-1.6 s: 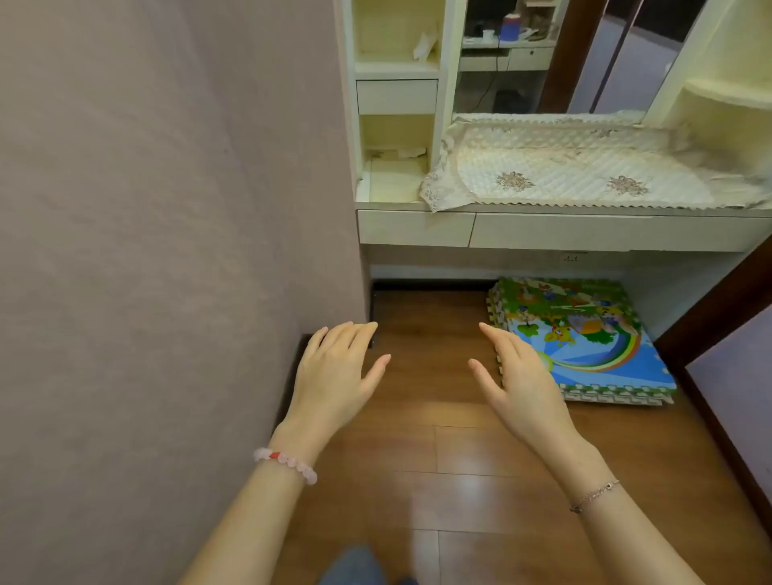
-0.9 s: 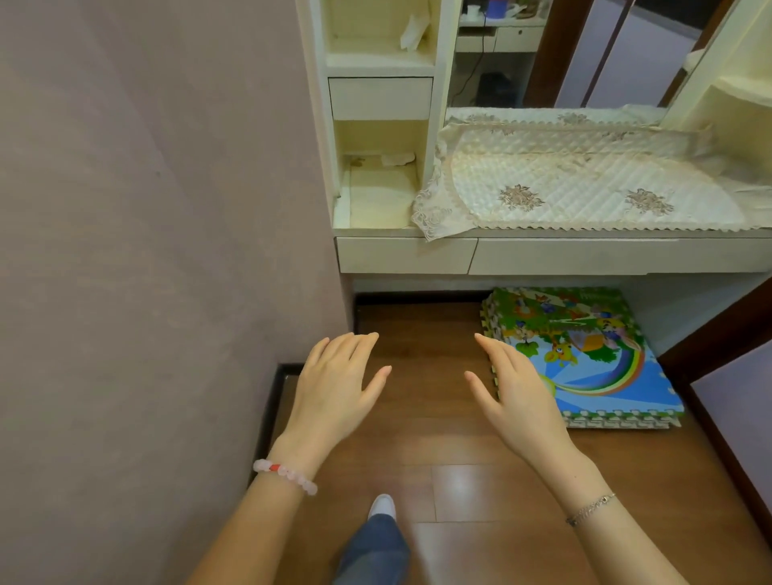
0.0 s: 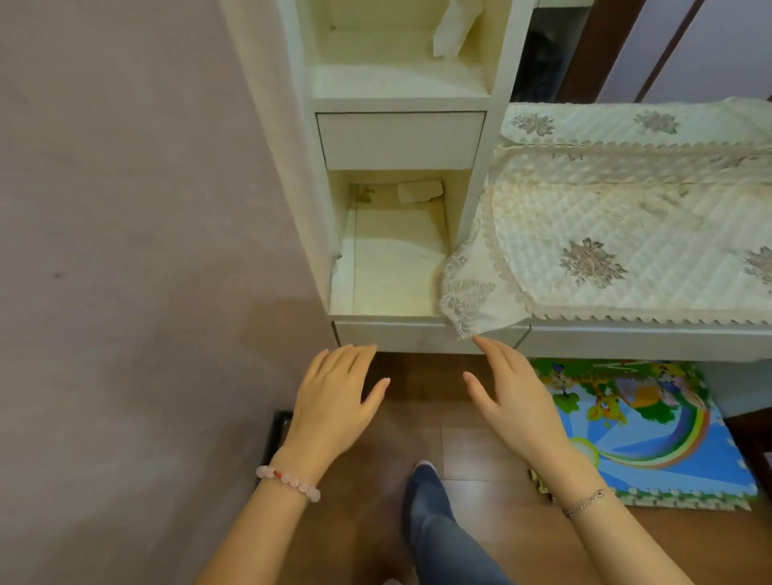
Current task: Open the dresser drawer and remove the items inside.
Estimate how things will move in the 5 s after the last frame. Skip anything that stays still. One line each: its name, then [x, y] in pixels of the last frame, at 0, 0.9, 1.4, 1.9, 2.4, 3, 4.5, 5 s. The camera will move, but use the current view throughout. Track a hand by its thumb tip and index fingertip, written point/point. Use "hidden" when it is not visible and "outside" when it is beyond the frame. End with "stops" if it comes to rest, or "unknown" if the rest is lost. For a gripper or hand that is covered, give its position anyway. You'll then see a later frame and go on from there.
small cream wooden drawer: [422, 338] [422, 338] [422, 338] [422, 338] [411, 343] [433, 383] [431, 420] [431, 420]
left hand: [387, 376]/[373, 349] [397, 299]/[391, 291] [407, 318]/[404, 303] [384, 322]/[387, 305] [380, 332]/[384, 308] [375, 347]/[381, 310] [368, 380]/[379, 349] [372, 370]/[379, 346]
right hand: [465, 372]/[475, 331] [466, 301]/[477, 281] [456, 357]/[447, 357] [448, 358]/[430, 351] [449, 361]/[424, 355] [457, 443]/[426, 424] [431, 419]/[456, 401] [444, 384]/[469, 357]

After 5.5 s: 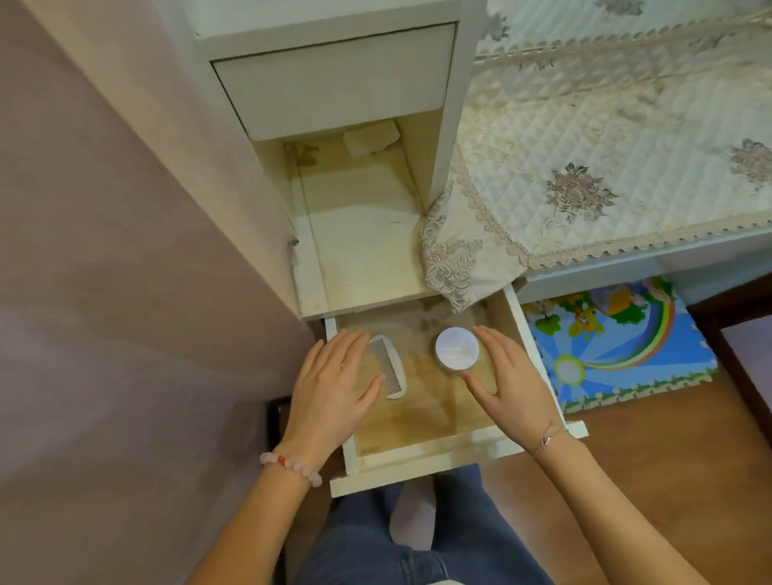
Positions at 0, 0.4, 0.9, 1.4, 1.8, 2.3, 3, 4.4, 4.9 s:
wide cream wooden drawer: [627, 268] [627, 268] [627, 268] [627, 268] [627, 268] [627, 268] [623, 279] [673, 346] [658, 332]
left hand: [380, 374]/[363, 339] [439, 390]/[408, 359] [522, 348]/[498, 315] [569, 308]/[557, 276] [587, 285]/[573, 257] [596, 273]/[591, 240] [608, 268]/[592, 241] [601, 298]/[599, 260] [669, 348]/[648, 307]
right hand: [462, 366]/[474, 328] [519, 370]/[515, 325] [593, 342]/[605, 304] [630, 335]/[654, 304] [628, 318]/[644, 295] [633, 292]/[603, 294] [630, 290]/[590, 288] [728, 433]/[668, 416] outside

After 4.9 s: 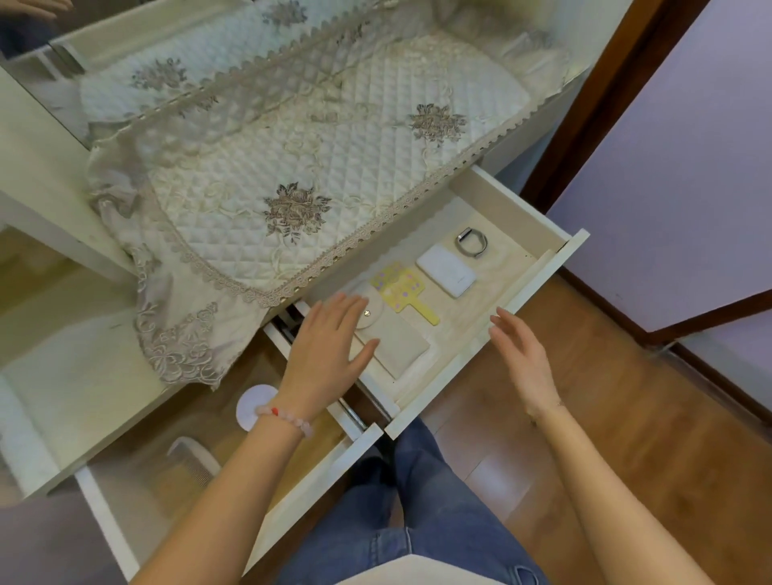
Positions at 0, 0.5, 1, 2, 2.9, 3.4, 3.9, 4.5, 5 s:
small cream wooden drawer: [528, 133] [528, 133] [528, 133] [528, 133] [528, 133] [528, 133] [523, 145] [533, 150] [548, 167]
left hand: [377, 337]/[362, 301] [372, 365]/[357, 321] [445, 340]/[430, 296] [671, 233]/[639, 208] [580, 140]/[555, 135] [544, 114]/[517, 111] [526, 128]/[506, 119] [529, 127]/[508, 118] [531, 140]/[513, 120]
right hand: [491, 326]/[494, 304] [437, 358]/[453, 307] [524, 342]/[551, 289] [723, 239]/[742, 198] [612, 140]/[606, 119] [565, 133]/[549, 142] [536, 148]/[511, 163] [551, 156]/[522, 172] [595, 184]/[564, 198]

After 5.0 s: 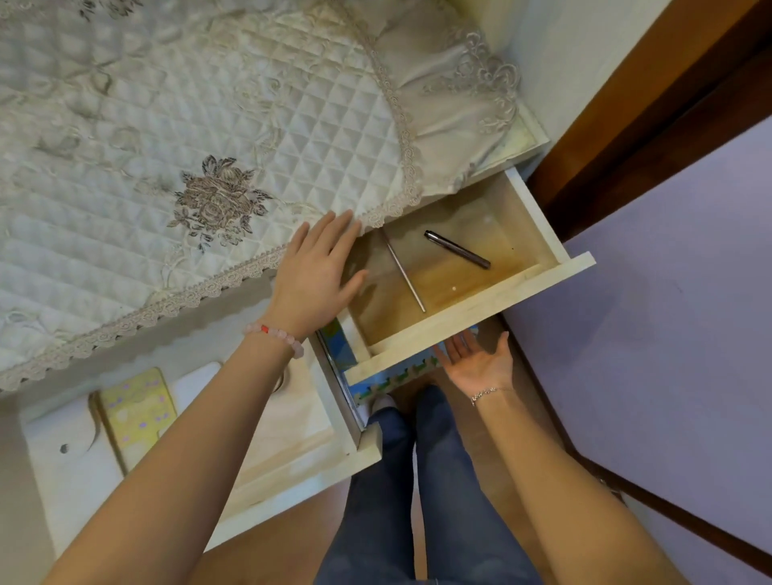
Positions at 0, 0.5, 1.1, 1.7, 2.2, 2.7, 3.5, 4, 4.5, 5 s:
small cream wooden drawer: [449, 271] [466, 310] stops
thin silver cosmetic pencil: [404, 273] [404, 273] [404, 273] [404, 273] [404, 273] [404, 273] [404, 273] [426, 313] [421, 306] [390, 268]
dark mascara tube: [457, 248] [457, 248] [457, 248] [457, 248] [457, 248] [457, 248] [457, 248] [468, 315] [486, 296] [474, 245]
left hand: [365, 267]/[355, 220] [366, 275]/[356, 225] [397, 324]/[383, 278] [416, 391]/[398, 336] [384, 384]/[357, 335] [454, 351]/[411, 324] [439, 324]/[414, 309] [432, 327]/[423, 328] [422, 321]/[423, 322] [393, 283]/[396, 279]
right hand: [499, 325]/[456, 324] [532, 381]/[484, 380] [569, 387]/[539, 375] [523, 364]/[545, 300] [505, 346]/[515, 276] [549, 291]/[540, 231] [477, 309]/[469, 278] [462, 324]/[462, 316] [474, 292]/[473, 286] [468, 246]/[460, 232]

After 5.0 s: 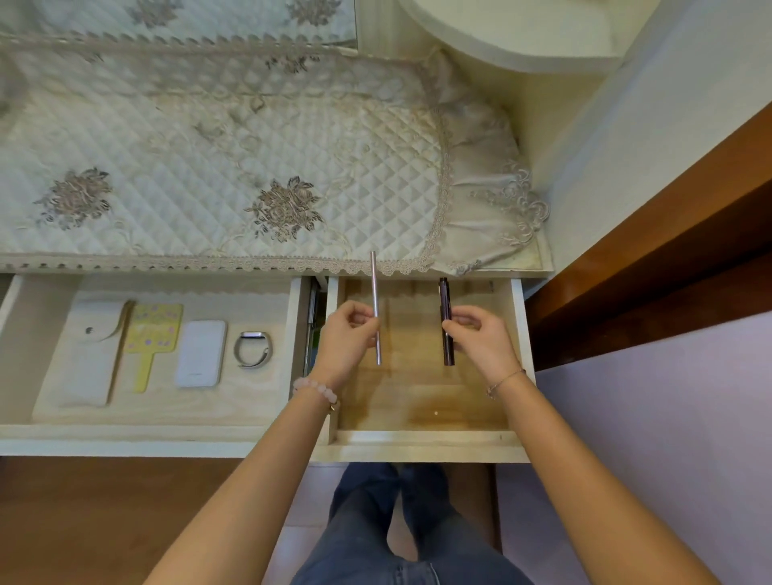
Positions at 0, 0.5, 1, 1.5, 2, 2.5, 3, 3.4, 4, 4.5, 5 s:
thin silver cosmetic pencil: [375, 308] [372, 204] stops
dark mascara tube: [446, 321] [432, 208] [421, 208] stops
left hand: [374, 321]/[376, 318] [368, 218]/[371, 212] [366, 215]/[370, 213] [364, 224]/[356, 212] [337, 285]/[321, 256] [291, 376]/[267, 341] [136, 451]/[109, 415] outside outside/[9, 390] [109, 369]/[116, 343] [171, 352]/[172, 331]
right hand: [444, 321]/[444, 308] [432, 208]/[435, 197] [417, 207]/[423, 201] [422, 218]/[439, 194] [426, 277]/[438, 236] [382, 339]/[389, 280] [231, 394]/[223, 330] [91, 437]/[98, 374] [102, 422]/[118, 366] [191, 362]/[210, 320] [230, 354]/[250, 323]

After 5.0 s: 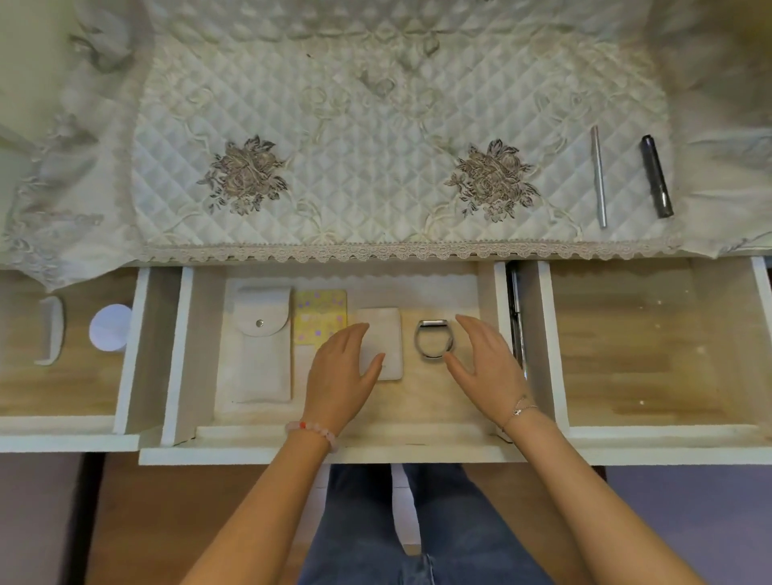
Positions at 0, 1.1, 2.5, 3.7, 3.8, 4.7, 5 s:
white power bank: [380, 341] [383, 344] [408, 180] [469, 179] stops
smartwatch with silver band: [433, 339] [430, 344] [507, 181] [541, 176] stops
left hand: [381, 351]/[365, 325] [393, 351]/[364, 337] [399, 179]/[382, 169] [443, 169]/[429, 147] [435, 177]/[423, 145] [306, 329]/[283, 294] [268, 377]/[243, 347]
right hand: [446, 352]/[457, 316] [445, 348]/[449, 346] [519, 187]/[530, 183] [554, 190]/[576, 169] [545, 198]/[570, 167] [406, 309]/[423, 258] [360, 344]/[368, 291]

